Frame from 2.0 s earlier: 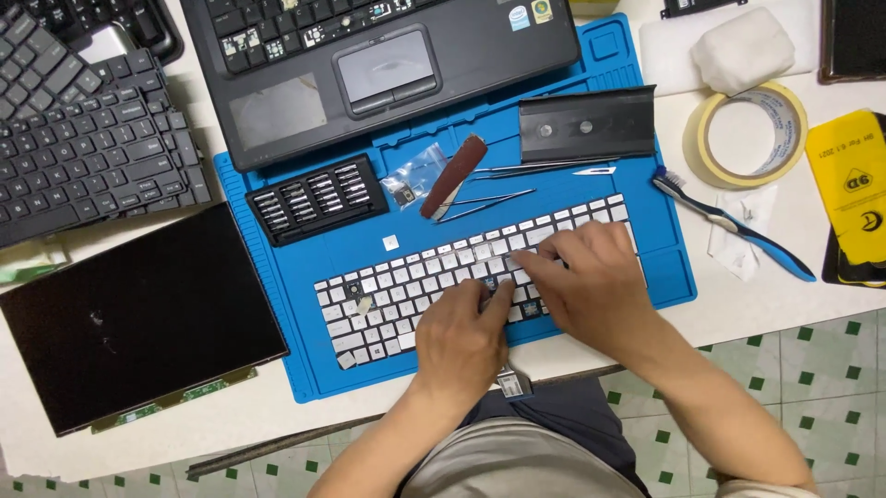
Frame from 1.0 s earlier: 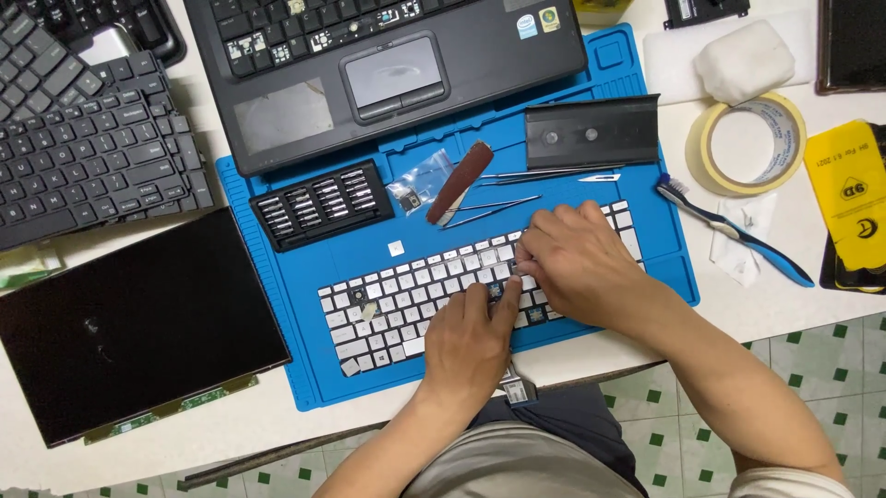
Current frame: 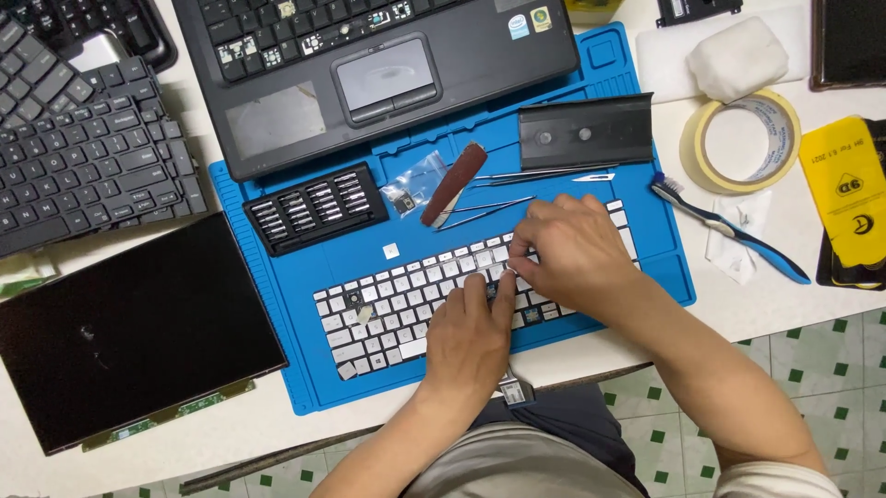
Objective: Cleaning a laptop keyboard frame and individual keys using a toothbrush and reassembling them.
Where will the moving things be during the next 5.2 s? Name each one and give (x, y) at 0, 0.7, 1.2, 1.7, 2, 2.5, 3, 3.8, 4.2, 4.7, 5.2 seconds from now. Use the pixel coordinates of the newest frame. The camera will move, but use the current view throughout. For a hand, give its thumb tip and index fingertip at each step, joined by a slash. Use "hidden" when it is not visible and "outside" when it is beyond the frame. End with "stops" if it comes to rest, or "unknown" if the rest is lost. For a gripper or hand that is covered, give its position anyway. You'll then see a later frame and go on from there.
blue and white toothbrush: (728, 228) (728, 228) (728, 228) (728, 228) (730, 229) (613, 276) (599, 279) (810, 195) (802, 178) (596, 276) (596, 263)
crumpled white tissue: (737, 238) (737, 238) (737, 238) (737, 238) (696, 243) (634, 252) (576, 259) (769, 224) stops
left hand: (488, 300)/(509, 271) (441, 352)/(465, 309) (338, 368)/(340, 357) stops
right hand: (519, 260)/(522, 259) (550, 278)/(529, 269) (554, 290)/(523, 274) (556, 288)/(531, 265) (722, 240)/(732, 215) (610, 288)/(605, 268) (580, 277)/(586, 278) (759, 251)/(813, 193) (816, 207)/(794, 150) (619, 287)/(584, 275) (624, 278)/(582, 259)

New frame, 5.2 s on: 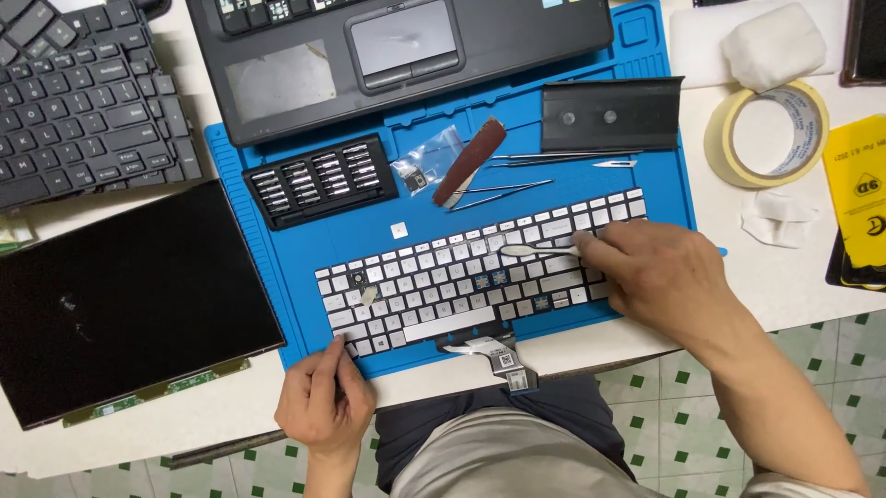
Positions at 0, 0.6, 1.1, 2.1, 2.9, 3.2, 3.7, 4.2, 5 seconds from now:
blue and white toothbrush: (604, 250) (622, 249) (609, 258) (605, 258) (673, 234) (666, 237) stops
left hand: (339, 351)/(338, 340) (337, 352)/(338, 341) (339, 353)/(338, 341) (392, 324)/(395, 310) (496, 260)/(498, 252) (476, 272)/(501, 253) (486, 265)/(490, 257) (483, 263)/(489, 251) (486, 277)/(499, 265)
right hand: (629, 267)/(589, 245) (643, 253)/(604, 242) (626, 273)/(592, 255) (626, 271)/(590, 255) (674, 240)/(670, 222) (672, 241)/(664, 227) (665, 236)/(661, 224) (663, 234)/(657, 219) (660, 233)/(655, 217)

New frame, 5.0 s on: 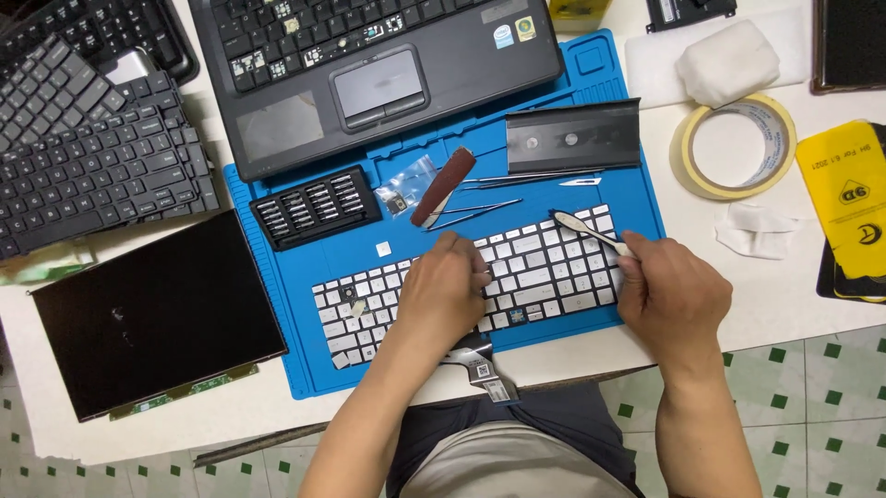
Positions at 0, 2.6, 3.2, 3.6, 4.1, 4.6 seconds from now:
blue and white toothbrush: (624, 249) (574, 287) (575, 267) (570, 276) (570, 280) (575, 273)
left hand: (470, 295)/(480, 283) outside (382, 236)/(379, 234) (386, 236)/(382, 240) stops
right hand: (630, 251)/(627, 236) (588, 289)/(561, 282) (589, 269)/(570, 265) (590, 281)/(559, 270) (583, 278)/(560, 276) (581, 274)/(565, 274)

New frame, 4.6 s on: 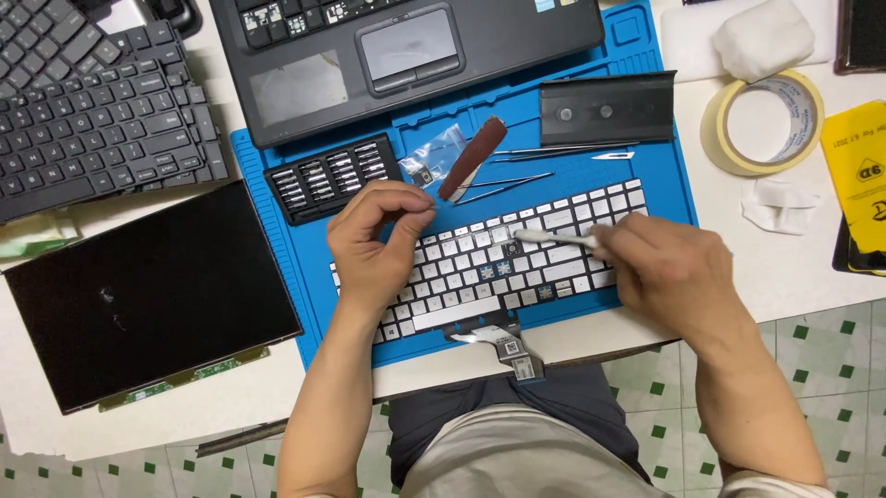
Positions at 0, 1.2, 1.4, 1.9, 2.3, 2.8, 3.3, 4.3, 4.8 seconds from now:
blue and white toothbrush: (609, 245) (621, 244) (619, 241) (474, 210) (489, 217) (531, 174) (531, 195) (538, 206) (538, 199)
small silver keycap: (433, 209) (455, 210) (457, 215) (457, 229) (461, 231) (451, 223) (445, 223) stops
left hand: (428, 205)/(426, 207) (442, 208)/(453, 205) (447, 213)/(456, 205) (453, 224)/(453, 217) (462, 227)/(462, 214) (448, 226)/(461, 206) (440, 222)/(453, 206) stops
right hand: (614, 245)/(598, 245) (618, 242)/(606, 243) (622, 237)/(611, 240) (464, 225)/(458, 215) (463, 222)/(463, 227) (529, 173)/(504, 181) (533, 198)/(530, 198) (546, 192)/(534, 196) (541, 198)/(530, 198)

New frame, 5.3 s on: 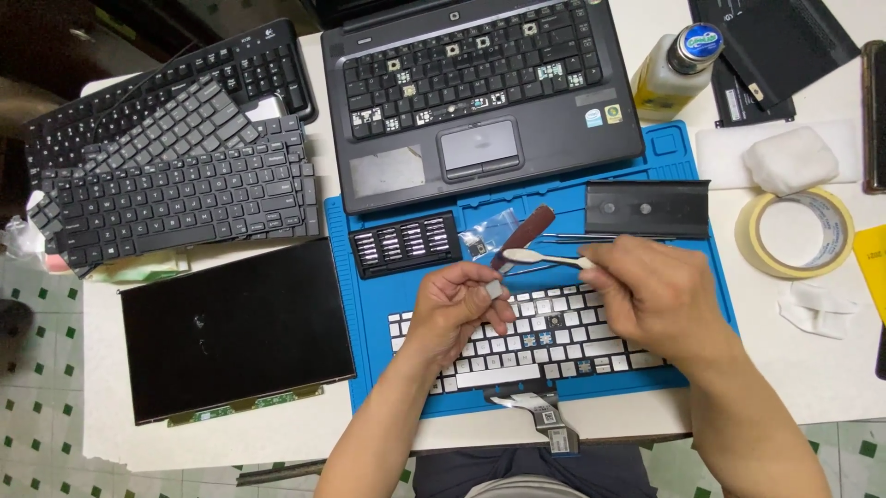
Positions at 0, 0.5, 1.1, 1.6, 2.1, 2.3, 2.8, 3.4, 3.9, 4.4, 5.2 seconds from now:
blue and white toothbrush: (590, 264) (554, 293) (554, 278) (582, 270) (592, 268) (588, 281) (786, 261) (754, 301) stops
small silver keycap: (494, 289) (521, 302) (520, 298) (494, 282) (491, 277) (492, 277) (498, 282) (537, 362) (554, 355) (554, 316) (550, 316)
left hand: (492, 290)/(498, 279) (517, 299)/(515, 286) (519, 306)/(517, 285) (493, 288)/(493, 271) (491, 284)/(491, 269) (490, 287)/(491, 271) (496, 287)/(494, 271) (534, 372)/(532, 352) (549, 368)/(547, 349) (512, 372)/(547, 330) (517, 368)/(547, 321)
right hand: (582, 270)/(577, 272) (529, 303)/(519, 308) (545, 280)/(533, 296) (573, 267)/(577, 291) (586, 269)/(589, 281) (585, 280)/(587, 280) (782, 277)/(772, 252) (622, 341)/(618, 330) (558, 358)/(556, 352) (561, 321)/(563, 313) (571, 309)/(559, 313)

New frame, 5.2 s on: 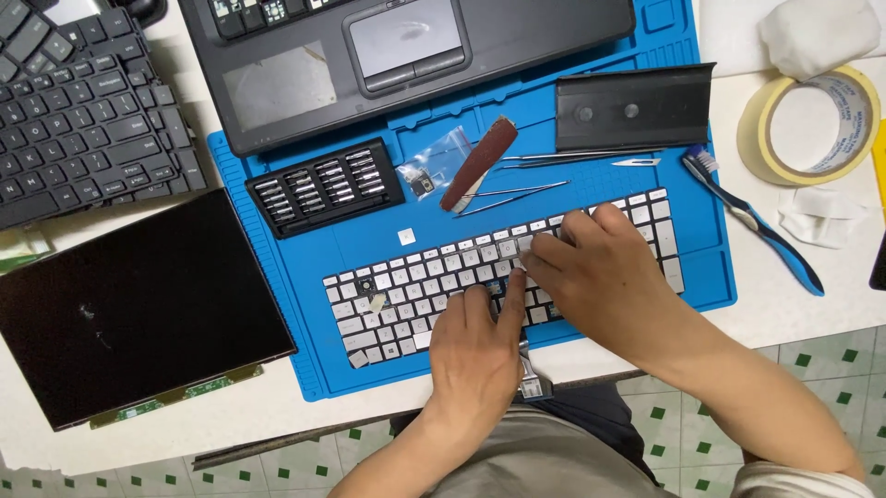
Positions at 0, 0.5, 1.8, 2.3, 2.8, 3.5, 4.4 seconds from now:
blue and white toothbrush: (752, 219) (752, 219) (752, 219) (752, 219) (752, 219) (752, 219) (622, 282)
left hand: (485, 323)/(517, 269) (493, 312)/(517, 268) (490, 356)/(516, 315) (515, 351)/(520, 320) (524, 349)/(526, 316) (503, 345)/(505, 317) (356, 361)/(353, 352)
right hand: (544, 250)/(530, 257) (551, 261)/(535, 268) (577, 272)/(539, 263) (574, 271)/(535, 265) (560, 269)/(533, 258) (564, 277)/(530, 264) (655, 282)/(636, 275)

